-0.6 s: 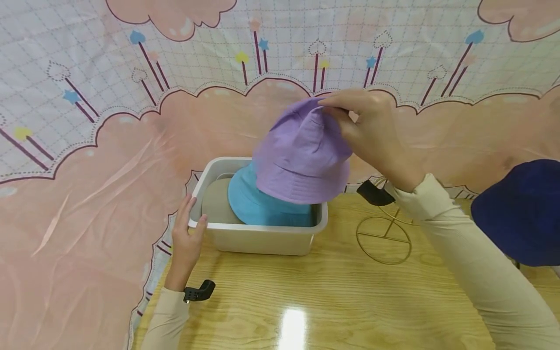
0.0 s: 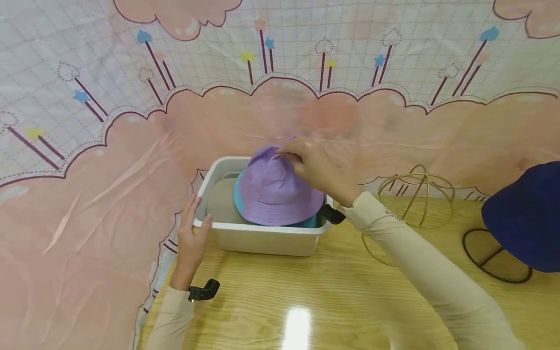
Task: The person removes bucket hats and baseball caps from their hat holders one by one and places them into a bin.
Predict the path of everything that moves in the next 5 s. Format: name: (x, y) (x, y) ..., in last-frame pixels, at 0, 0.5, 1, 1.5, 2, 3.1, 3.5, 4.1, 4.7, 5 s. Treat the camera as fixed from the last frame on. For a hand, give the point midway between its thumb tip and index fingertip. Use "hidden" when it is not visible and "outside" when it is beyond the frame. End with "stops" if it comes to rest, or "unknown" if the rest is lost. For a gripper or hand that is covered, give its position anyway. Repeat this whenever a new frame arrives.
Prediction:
right hand: (274, 152) (268, 144) (268, 174) (261, 171) (277, 170) (355, 165) (379, 168) (412, 176) (446, 176) (461, 177)

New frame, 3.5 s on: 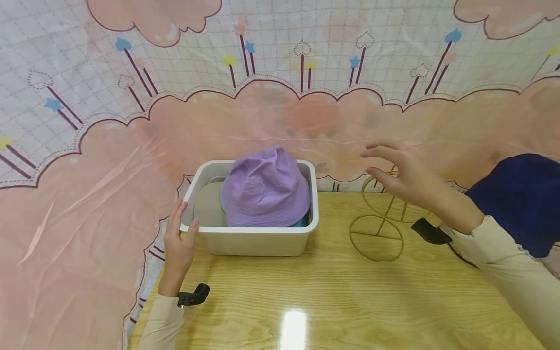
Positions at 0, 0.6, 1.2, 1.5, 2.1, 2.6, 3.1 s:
right hand: (359, 163) (390, 169) (421, 168) (435, 169) (454, 167) (472, 165) (498, 168)

